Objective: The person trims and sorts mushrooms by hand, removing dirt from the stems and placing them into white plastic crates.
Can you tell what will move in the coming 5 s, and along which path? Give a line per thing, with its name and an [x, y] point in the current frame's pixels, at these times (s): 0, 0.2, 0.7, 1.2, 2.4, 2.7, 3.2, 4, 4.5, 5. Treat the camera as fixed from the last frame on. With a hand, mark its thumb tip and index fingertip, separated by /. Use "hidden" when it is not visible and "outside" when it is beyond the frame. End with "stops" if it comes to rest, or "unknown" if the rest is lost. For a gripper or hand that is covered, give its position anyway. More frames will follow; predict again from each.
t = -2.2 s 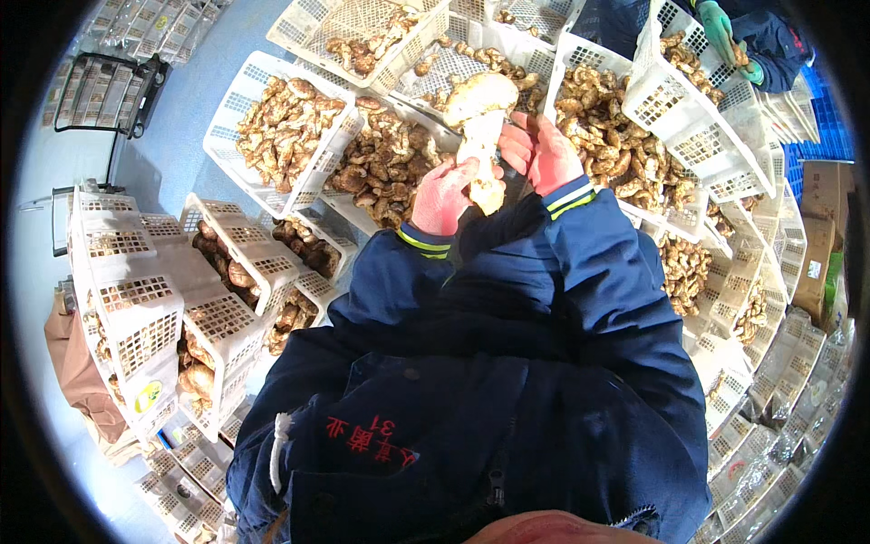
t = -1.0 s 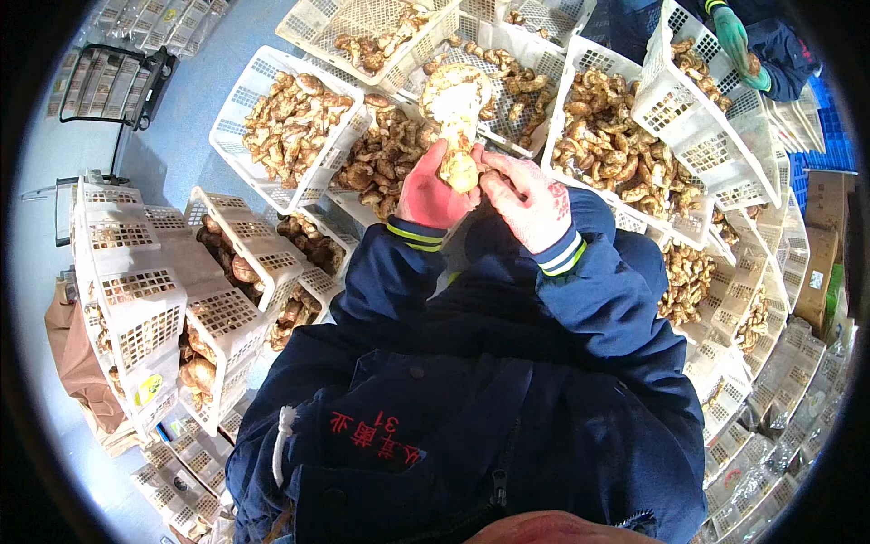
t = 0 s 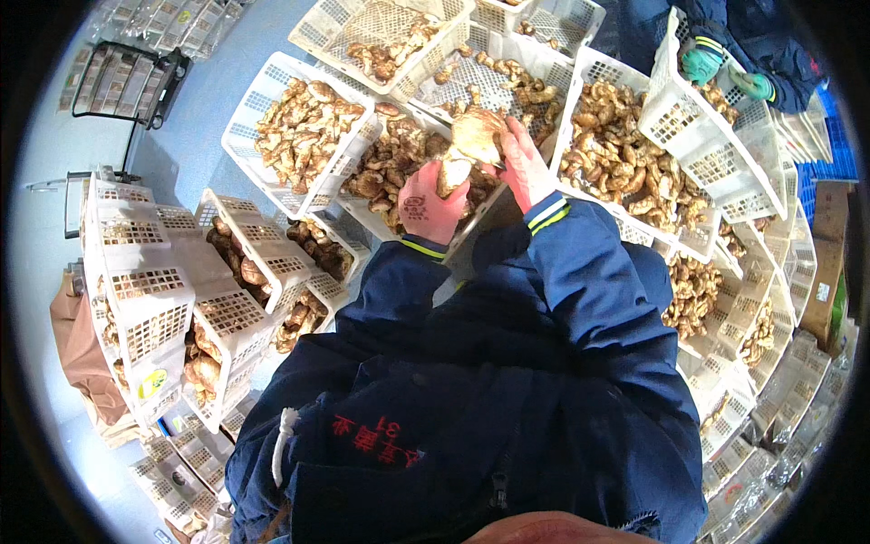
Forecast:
small knife: hidden hidden hidden [490, 150] [469, 160] hidden hidden hidden hidden hidden
large thick-stemmed mushroom: [469, 148] [491, 162] [484, 175] [379, 166] [259, 125] [280, 124] stops
pale round-capped mushroom: hidden hidden hidden hidden hidden hidden hidden [586, 166] [530, 151] [528, 162]
left hand: [462, 184]/[442, 166] [482, 198]/[465, 174] [487, 200]/[492, 198] [407, 185]/[405, 180] [271, 146]/[254, 148] [292, 157]/[273, 157] [440, 179]/[442, 172] [563, 172]/[567, 139] [517, 159]/[530, 170] [525, 174]/[536, 184]
right hand: [502, 138]/[507, 123] [516, 139]/[510, 123] [518, 140]/[501, 136] [520, 144]/[504, 149] [488, 162]/[483, 163] [503, 150]/[495, 147] [620, 172]/[627, 156] [609, 151]/[592, 151] [567, 132]/[541, 128] [552, 135]/[527, 135]

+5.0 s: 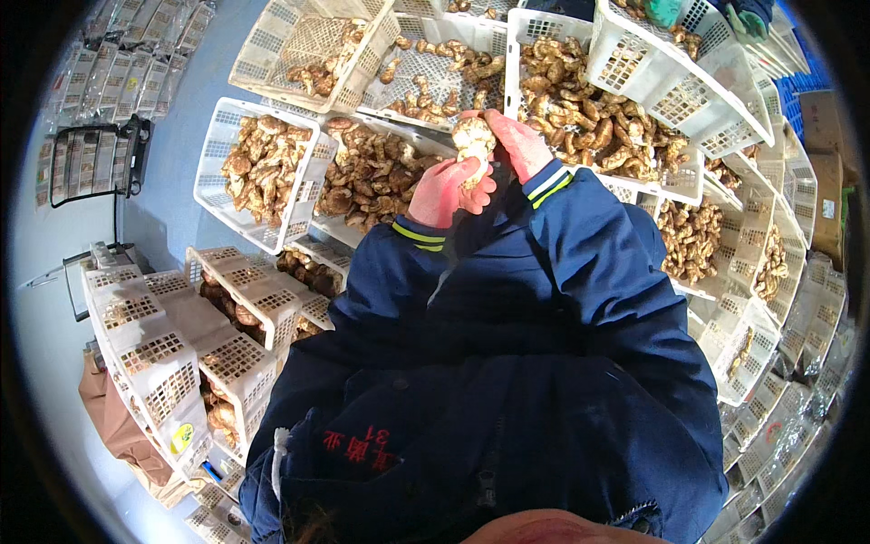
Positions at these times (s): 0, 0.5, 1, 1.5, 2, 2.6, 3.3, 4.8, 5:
mushroom with ragged open cap: hidden hidden hidden hidden hidden hidden hidden [440, 134] [462, 135]
left hand: [472, 160]/[488, 167] [464, 162]/[476, 170] [474, 167]/[460, 147] [452, 165]/[450, 152] [458, 166]/[441, 139] [454, 166]/[440, 147] [319, 103]/[325, 98] [424, 137]/[448, 147] [449, 140]/[472, 153]
right hand: [491, 112]/[468, 118] [496, 113]/[478, 119] [492, 119]/[473, 109] [497, 111]/[475, 110] [489, 126]/[466, 110] [500, 114]/[475, 106] [621, 118]/[613, 115] [499, 115]/[489, 103] [492, 105]/[459, 112]

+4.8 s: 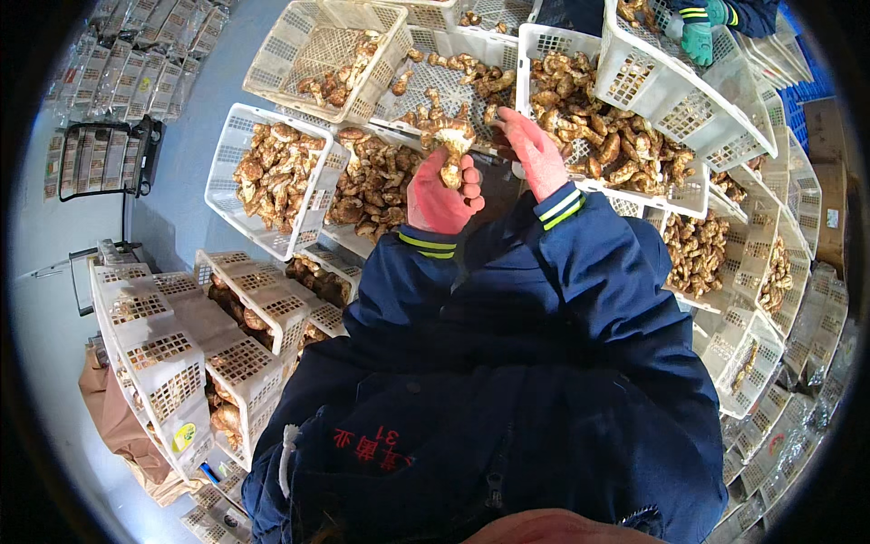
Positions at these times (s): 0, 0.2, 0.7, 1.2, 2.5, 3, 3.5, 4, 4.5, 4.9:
mushroom with ragged open cap: [453, 147] [474, 148] [396, 169] [282, 153] hidden hidden hidden hidden hidden hidden
slender brown-capped mushroom: hidden hidden hidden hidden hidden [577, 126] [477, 184] [438, 178] [432, 172] [431, 167]
left hand: [437, 150]/[460, 160] [461, 153]/[484, 166] [390, 177]/[410, 177] [295, 150]/[291, 156] [455, 181]/[461, 175] [490, 180]/[489, 168] [487, 204]/[481, 194] [430, 195]/[441, 191] [421, 183]/[440, 180] [439, 191]/[434, 179]
right hand: [511, 129]/[500, 118] [503, 120]/[471, 126] [510, 130]/[498, 131] [503, 145]/[494, 142] [553, 151]/[573, 156] [576, 136]/[582, 115] [489, 177]/[480, 158] [502, 150]/[492, 144] [498, 154]/[491, 150] [495, 152]/[487, 151]

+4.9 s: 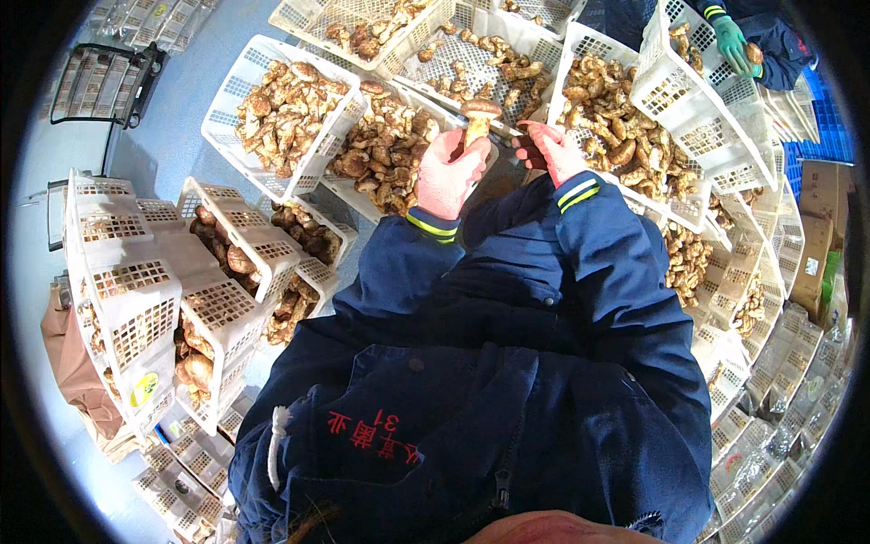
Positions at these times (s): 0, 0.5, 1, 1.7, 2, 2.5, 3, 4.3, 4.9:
small knife: [517, 132] [517, 134] hidden hidden hidden [541, 132] hidden hidden [514, 122]
small curved mushroom: hidden hidden hidden [587, 135] [570, 117] [515, 128] [524, 133] [529, 125] [474, 116]
left hand: [481, 148]/[476, 137] [459, 145]/[450, 137] [356, 51]/[372, 51] [476, 149]/[492, 151] [518, 133]/[530, 134] [509, 134]/[519, 154] [520, 146]/[532, 153] [523, 150]/[515, 130] [459, 134]/[467, 135]
right hand: [533, 127]/[522, 126] [551, 124]/[537, 120] [641, 154]/[636, 153] [588, 141]/[586, 130] [587, 110]/[576, 104] [561, 119]/[549, 114] [542, 123]/[527, 114] [549, 127]/[540, 105] [549, 124]/[536, 112]

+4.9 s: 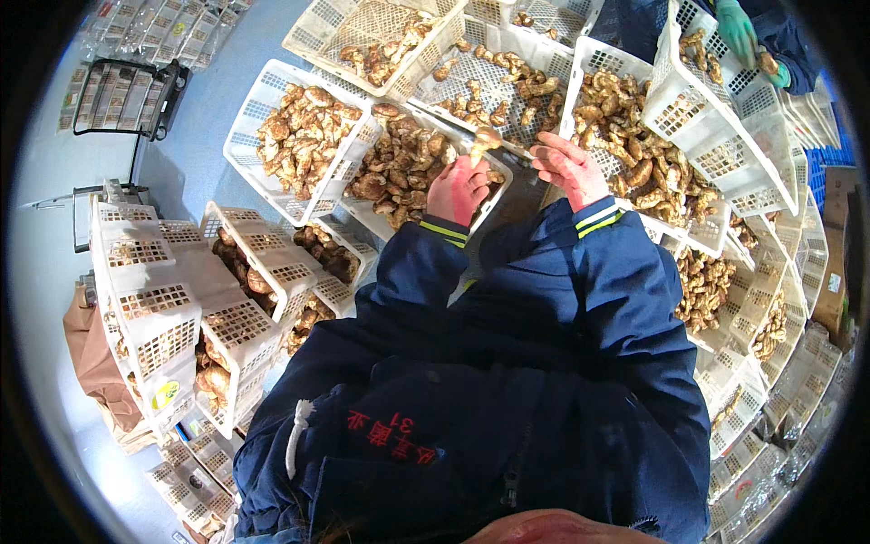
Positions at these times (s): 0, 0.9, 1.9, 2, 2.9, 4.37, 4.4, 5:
small curved mushroom: [483, 144] [534, 168] hidden hidden hidden hidden hidden hidden
golden-brown mushroom: hidden hidden [609, 137] [695, 182] hidden hidden hidden hidden
left hand: [468, 164]/[476, 164] [518, 176]/[525, 179] [488, 169]/[501, 170] [484, 164]/[497, 164] [548, 168]/[554, 163] [298, 131]/[314, 127] [304, 127]/[320, 122] [490, 155]/[512, 155]
right hand: [556, 152]/[544, 139] [545, 153]/[534, 145] [607, 168]/[599, 159] [689, 210]/[683, 196] [598, 154]/[594, 156] [648, 162]/[642, 162] [653, 163]/[648, 162] [633, 183]/[628, 174]

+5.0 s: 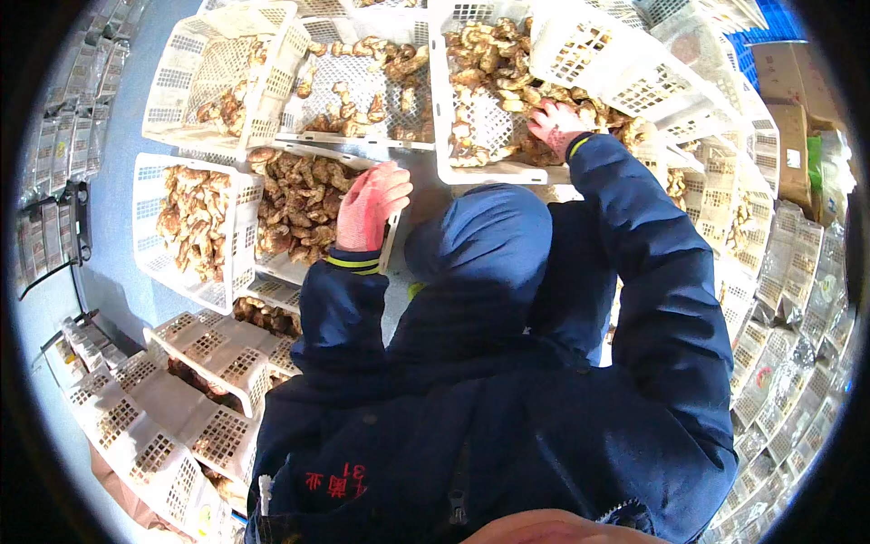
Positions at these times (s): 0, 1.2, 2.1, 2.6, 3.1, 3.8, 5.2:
broad brown-capped mushroom: hidden [411, 146] [379, 185] [190, 244] hidden hidden hidden
small pale mushroom: hidden hidden hidden hidden hidden [575, 108] [408, 157]
left hand: [364, 178]/[390, 166] [410, 190]/[399, 169] [369, 205]/[389, 195] [193, 233]/[203, 228] [235, 192]/[247, 180] [381, 182]/[406, 169] [405, 183]/[413, 168]
right hand: [543, 132]/[533, 123] [483, 126]/[440, 142] [404, 129]/[393, 126] [466, 112]/[457, 117] [607, 120]/[604, 117] [577, 123]/[582, 100] [452, 147]/[429, 137]

